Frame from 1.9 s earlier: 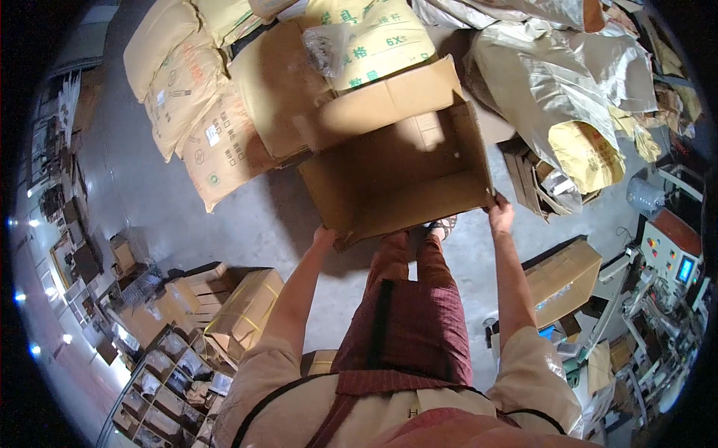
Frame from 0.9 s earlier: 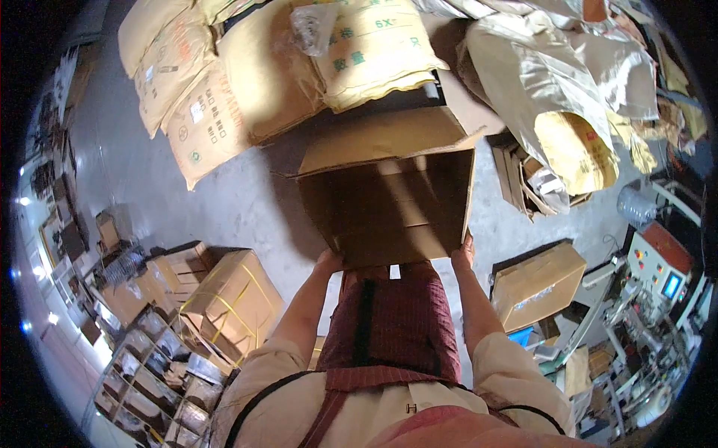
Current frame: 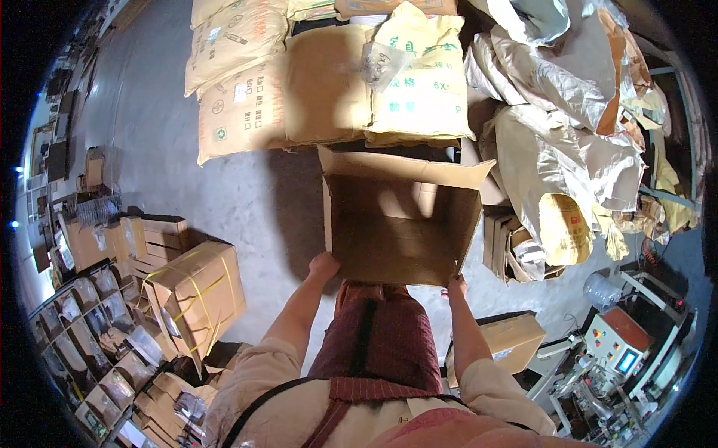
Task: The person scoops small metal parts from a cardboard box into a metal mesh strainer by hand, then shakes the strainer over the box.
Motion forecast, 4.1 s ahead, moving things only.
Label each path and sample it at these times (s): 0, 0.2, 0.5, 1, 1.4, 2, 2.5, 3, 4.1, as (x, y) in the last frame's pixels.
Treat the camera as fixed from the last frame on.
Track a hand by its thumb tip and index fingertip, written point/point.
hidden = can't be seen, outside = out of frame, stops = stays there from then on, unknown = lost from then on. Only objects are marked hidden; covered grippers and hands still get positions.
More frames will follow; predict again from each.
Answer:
large open cardboard box with flaps: (398, 221) (400, 213) (409, 205) (405, 194) (404, 187) (400, 187) (403, 183) (417, 188) (409, 239)
left hand: (336, 262)/(332, 261) (337, 258)/(333, 257) (331, 246)/(327, 246) (333, 240)/(326, 239) (332, 233)/(326, 233) (331, 236)/(327, 237) (336, 232)/(329, 231) (345, 234)/(335, 232) (334, 298)/(332, 297)
right hand: (451, 272)/(455, 271) (457, 265)/(460, 266) (462, 256)/(465, 258) (459, 250)/(466, 248) (464, 238)/(467, 240) (473, 238)/(475, 236) (477, 249)/(479, 244) (474, 245)/(481, 246) (431, 303)/(445, 292)

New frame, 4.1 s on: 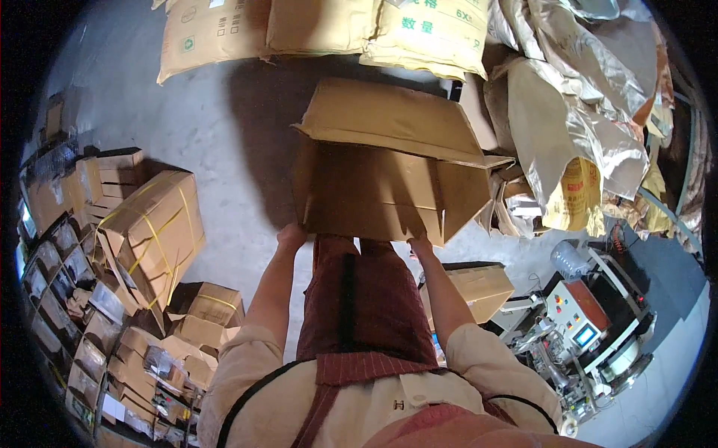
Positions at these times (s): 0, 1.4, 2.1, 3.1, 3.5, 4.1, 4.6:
large open cardboard box with flaps: (390, 168) (394, 168) (405, 137) (420, 108) (452, 123) (503, 250) (454, 323)
left hand: (302, 231)/(300, 229) (322, 218)/(320, 207) (341, 193)/(354, 172) (290, 162)/(290, 145) (292, 155)/(300, 135) (361, 181)/(363, 164) (352, 230)/(356, 213)
right hand: (408, 241)/(423, 230) (409, 242)/(418, 225) (427, 228)/(439, 211) (435, 207)/(449, 191) (437, 218)/(446, 203) outside unknown

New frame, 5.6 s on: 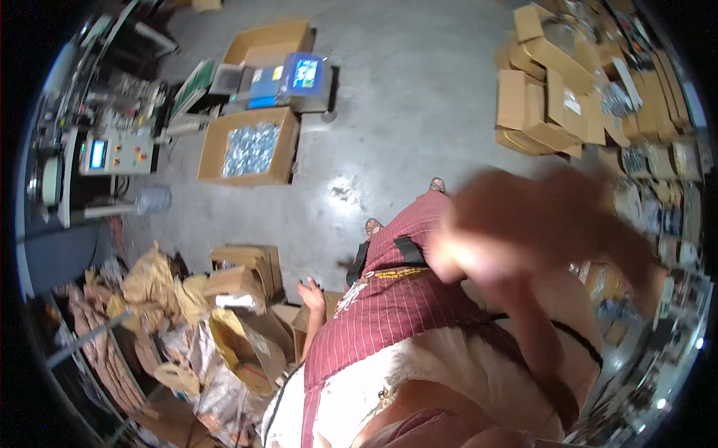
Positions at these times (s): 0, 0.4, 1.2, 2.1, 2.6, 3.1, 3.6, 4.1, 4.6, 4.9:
round metal mesh strainer: (564, 39) (564, 39) (564, 39) (559, 64) (569, 38) outside (369, 30) (311, 114) (352, 150) (382, 147)
left hand: (315, 267)/(303, 268) (327, 274)/(323, 273) (403, 184)/(395, 185) (481, 118)/(462, 115) (486, 142)/(483, 148) (481, 135)/(478, 140) (461, 186)/(453, 188) (478, 145)/(478, 148) (473, 103)/(471, 102) (473, 72)/(473, 74)
right hand: (564, 293)/(583, 182) (482, 126)/(474, 127) (540, 90)/(535, 88) (559, 48)/(551, 39) (585, 34)/(585, 31) outside outside (314, 59)/(304, 65) (327, 111)/(329, 110) (359, 115)/(364, 114)

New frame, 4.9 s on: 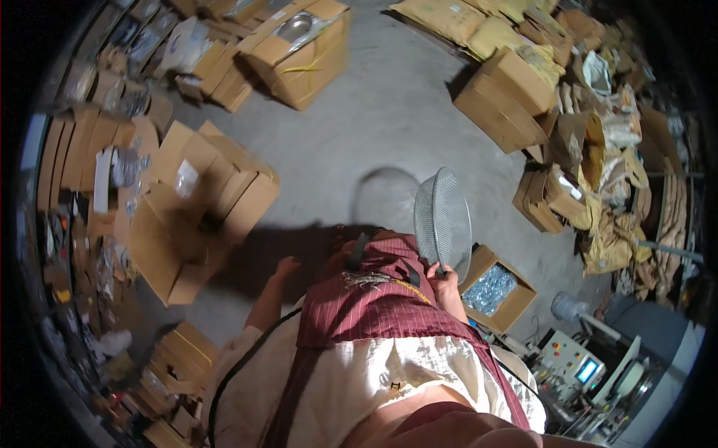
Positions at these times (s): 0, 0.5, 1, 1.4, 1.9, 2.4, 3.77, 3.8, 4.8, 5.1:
smaller worn open cardboard box: (174, 244) (174, 244) (172, 247) (170, 246) (192, 270) (242, 320) (294, 207) (295, 204) (474, 157) (477, 167)
round metal mesh strainer: (443, 227) hidden hidden hidden hidden (392, 217) (480, 211) (483, 211) (490, 240) (488, 230)
left hand: (299, 264)/(298, 261) (263, 268)/(265, 269) (195, 262)/(206, 256) (196, 263)/(206, 260) (227, 290)/(230, 285) (261, 357)/(266, 356) (285, 248)/(286, 253) (290, 241)/(292, 247) (451, 130)/(446, 129) (478, 107)/(473, 106)

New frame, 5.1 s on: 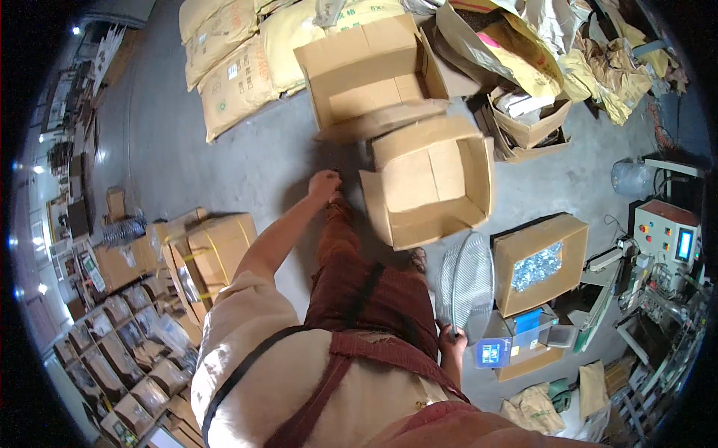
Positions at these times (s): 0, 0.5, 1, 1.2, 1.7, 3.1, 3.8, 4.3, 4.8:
large open cardboard box with flaps: (372, 78) (370, 87) (256, 34) outside outside (248, 3) stops
round metal mesh strainer: (467, 288) (410, 291) (403, 271) (402, 266) (412, 269) (402, 224) (396, 222) (391, 240) (393, 233)
left hand: (341, 181)/(339, 179) (318, 124)/(318, 125) (158, 80)/(159, 73) (119, 52)/(133, 31) (229, 36)/(234, 37) (256, 130)/(260, 131) (272, 150)/(274, 150) (295, 148)/(297, 146) (293, 151)/(294, 150)
right hand: (459, 329)/(452, 322) (406, 334)/(403, 330) (380, 316)/(376, 309) (380, 317)/(377, 309) (381, 315)/(380, 317) (394, 274)/(384, 270) (382, 273)/(374, 269) (385, 289)/(381, 285) (389, 283)/(384, 280)

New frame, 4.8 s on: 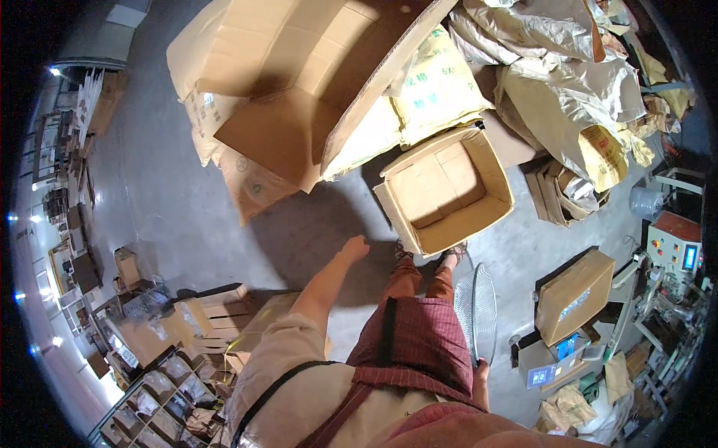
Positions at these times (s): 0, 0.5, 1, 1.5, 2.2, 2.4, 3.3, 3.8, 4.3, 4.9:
large open cardboard box with flaps: (297, 78) (297, 78) (297, 78) (297, 78) (297, 78) (297, 78) (363, 176) (345, 215) (440, 233) (429, 200)
smaller worn open cardboard box: (447, 190) (447, 190) (447, 190) (452, 193) (356, 231) (300, 248) (317, 280) stops
round metal mesh strainer: (476, 314) (476, 310) (473, 320) (478, 329) (489, 315) (488, 311) (483, 316) (490, 313) (490, 309) (507, 261)
left hand: (367, 246)/(364, 241) (367, 247)/(366, 244) (381, 238)/(379, 234) (414, 227)/(406, 235) (299, 271)/(298, 273) (264, 276)/(259, 275) (331, 285)/(325, 270) (366, 352)/(367, 347) (355, 285)/(355, 282) (358, 265)/(361, 264)
right hand: (478, 357)/(474, 356) (474, 356)/(469, 355) (469, 366)/(466, 363) (476, 375)/(473, 374) (488, 359)/(485, 357) (489, 352)/(484, 351) (485, 356)/(478, 352) (490, 351)/(485, 350) (501, 348)/(494, 350) (509, 302)/(508, 300)

